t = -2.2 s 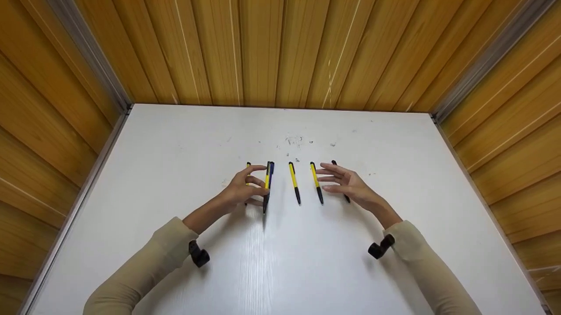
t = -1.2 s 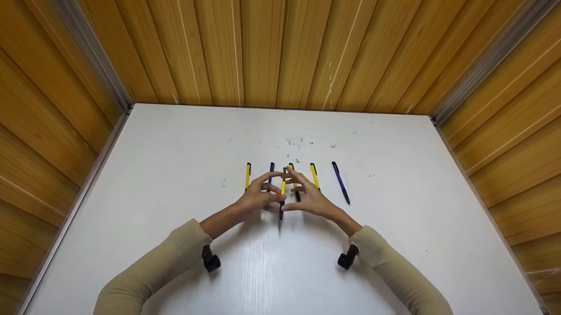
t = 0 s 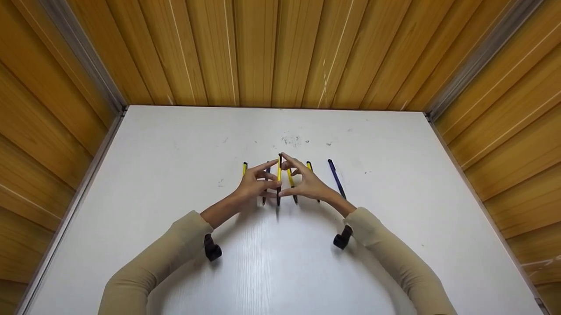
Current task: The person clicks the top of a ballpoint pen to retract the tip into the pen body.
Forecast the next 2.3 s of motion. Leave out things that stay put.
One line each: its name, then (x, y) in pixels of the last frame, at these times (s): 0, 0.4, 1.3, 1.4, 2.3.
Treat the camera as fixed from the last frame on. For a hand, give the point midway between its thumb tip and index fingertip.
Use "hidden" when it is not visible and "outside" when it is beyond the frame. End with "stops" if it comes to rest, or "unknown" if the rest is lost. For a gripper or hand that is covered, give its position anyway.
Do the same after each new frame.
yellow and black ballpoint pen: (280, 179) (280, 178) (279, 177) (279, 177) (269, 172)
left hand: (284, 175) (284, 173) (284, 171) (284, 171) (275, 169)

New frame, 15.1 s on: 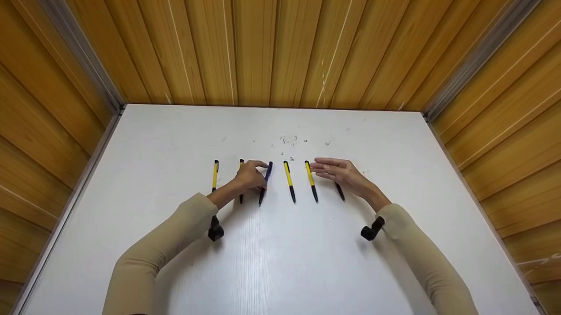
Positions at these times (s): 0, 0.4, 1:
right hand: (325, 167) (325, 167) (311, 170)

